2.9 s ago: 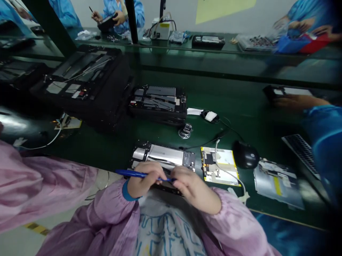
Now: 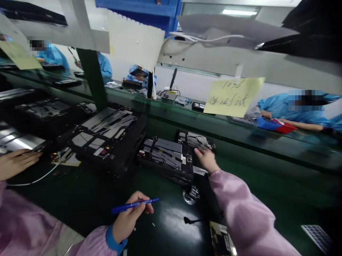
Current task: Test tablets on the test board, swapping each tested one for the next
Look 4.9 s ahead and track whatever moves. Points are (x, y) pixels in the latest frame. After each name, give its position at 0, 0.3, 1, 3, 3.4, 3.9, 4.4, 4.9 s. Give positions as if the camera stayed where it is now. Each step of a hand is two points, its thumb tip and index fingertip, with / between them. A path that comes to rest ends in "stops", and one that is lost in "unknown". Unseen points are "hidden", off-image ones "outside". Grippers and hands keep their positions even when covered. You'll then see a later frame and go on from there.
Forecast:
blue pen: (135, 206) (133, 208) (105, 253) (112, 239) (138, 230) (228, 247) (219, 238) (219, 242)
black tablet with open back: (166, 154) (165, 156) outside (161, 247) (161, 244) outside stops
yellow-edged test board: (223, 240) (223, 240) (223, 240) (223, 240) (223, 240) outside (245, 255) (244, 255)
left hand: (145, 199)/(148, 202) (144, 203)/(147, 205) (125, 242)/(120, 236) (132, 229)/(121, 228) (152, 231)/(144, 220) (240, 254)/(234, 250) (223, 238)/(222, 239) (220, 242)/(220, 242)
right hand: (194, 147)/(197, 150) (186, 148)/(188, 148) outside/(210, 240) outside/(207, 250) outside outside outside/(230, 252) outside/(232, 252)

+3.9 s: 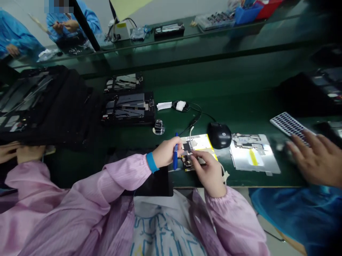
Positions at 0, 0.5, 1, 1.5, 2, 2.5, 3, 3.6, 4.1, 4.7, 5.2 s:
blue pen: (176, 151) (175, 150) (176, 152) (179, 152) (179, 151) (186, 172) (177, 162) (178, 159) (179, 158) (135, 152) (105, 163)
yellow-edged test board: (198, 151) (198, 152) (198, 153) (198, 153) (198, 151) (197, 151) (197, 152) (198, 151) (199, 151) (198, 151) (191, 156)
left hand: (184, 151)/(179, 151) (179, 148)/(177, 149) (177, 152)/(177, 152) (179, 150)/(179, 148) (179, 149)/(179, 147) (189, 168)/(188, 169) (182, 160)/(179, 162) (180, 157)/(179, 158) (180, 157)/(180, 157) (146, 147)/(139, 149) (111, 156)/(104, 159)
right hand: (191, 155)/(189, 153) (187, 160)/(185, 153) (186, 160)/(186, 153) (186, 160)/(185, 153) (192, 160)/(184, 151) (204, 164)/(198, 160) (197, 159)/(194, 156) (190, 164)/(187, 155) (189, 164)/(186, 154) (188, 164)/(186, 156) (182, 154)/(188, 142)

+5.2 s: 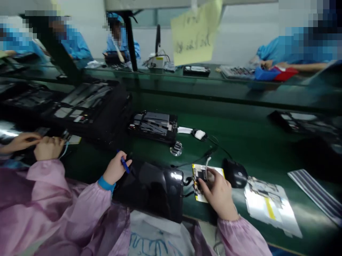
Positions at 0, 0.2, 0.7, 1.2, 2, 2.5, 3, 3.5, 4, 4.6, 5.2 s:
blue pen: (125, 164) (116, 164) (113, 163) (115, 163) stops
black tablet with open back: (151, 188) (144, 194) (134, 198) (135, 190) (133, 198) (129, 191) (132, 195) (137, 190) (143, 189) stops
yellow-edged test board: (208, 183) (205, 185) (195, 194) (195, 189) stops
clear plastic film: hidden hidden hidden hidden hidden hidden hidden hidden (169, 207) (137, 214) (196, 185)
left hand: (131, 160)/(124, 160) (125, 160)/(119, 162) (125, 159)/(120, 163) (127, 158)/(121, 161) (124, 154)/(123, 161) (125, 155)/(122, 161) (123, 155)/(123, 161) (127, 157)/(121, 160) stops
right hand: (200, 179)/(206, 169) (196, 180)/(203, 170) (184, 194)/(190, 177) (151, 201)/(152, 184) (136, 169)/(138, 158) unknown

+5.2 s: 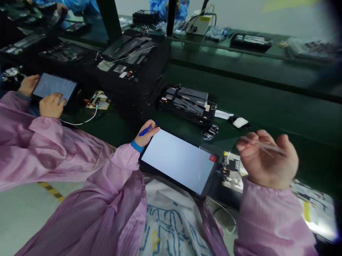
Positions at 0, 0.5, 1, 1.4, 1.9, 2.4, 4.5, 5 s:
clear plastic film: (240, 167) (259, 174) (188, 175) (198, 172) (214, 174) (228, 176) hidden hidden
right hand: (280, 133)/(262, 137) (300, 130)/(278, 136) (189, 214)/(183, 179) (232, 183)/(236, 167) unknown

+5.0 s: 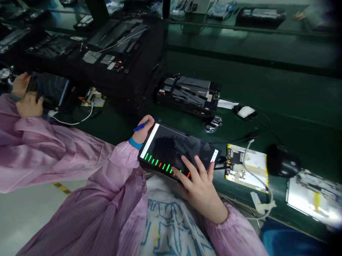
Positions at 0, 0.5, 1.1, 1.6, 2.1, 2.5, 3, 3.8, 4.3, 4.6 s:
blue pen: hidden (142, 122) (146, 118) (150, 117) (149, 119) (148, 119) (145, 121) (142, 123) stops
white USB cable: (258, 178) (257, 152) (281, 183) (272, 182) (264, 183) (259, 182) (252, 184) (250, 184) (254, 181) (254, 181)
black USB cable: (250, 135) (250, 135) (250, 135) (250, 135) (250, 135) (250, 135) (250, 135) (250, 135) (248, 130) (252, 127)
right hand: (182, 179)/(172, 169) (246, 146)/(247, 146) (244, 169)/(233, 167) (236, 166)/(225, 172) (235, 163)/(227, 170) (231, 161)/(222, 169) (226, 173)/(221, 173) (216, 179)/(211, 172) (220, 138)/(215, 131) (221, 135)/(218, 136)

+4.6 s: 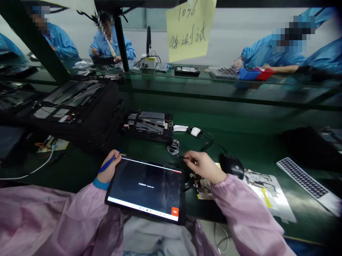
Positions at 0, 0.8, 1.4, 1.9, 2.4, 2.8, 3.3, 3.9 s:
black USB cable: (205, 148) (203, 155) (204, 154) (203, 154) (203, 155) (195, 160) (202, 160) (190, 163)
left hand: (121, 156)/(115, 158) (125, 154)/(117, 154) (128, 153)/(118, 154) (127, 153)/(117, 154) (123, 155)/(116, 157) (123, 158)/(118, 159) (124, 161)/(117, 162) (121, 158)/(118, 162)
right hand: (182, 160)/(181, 162) (193, 192)/(188, 191) (193, 194)/(190, 195) (190, 192)/(188, 199) (188, 197)/(183, 193) (186, 201)/(184, 199) (203, 178)/(204, 175) (109, 234)/(111, 202)

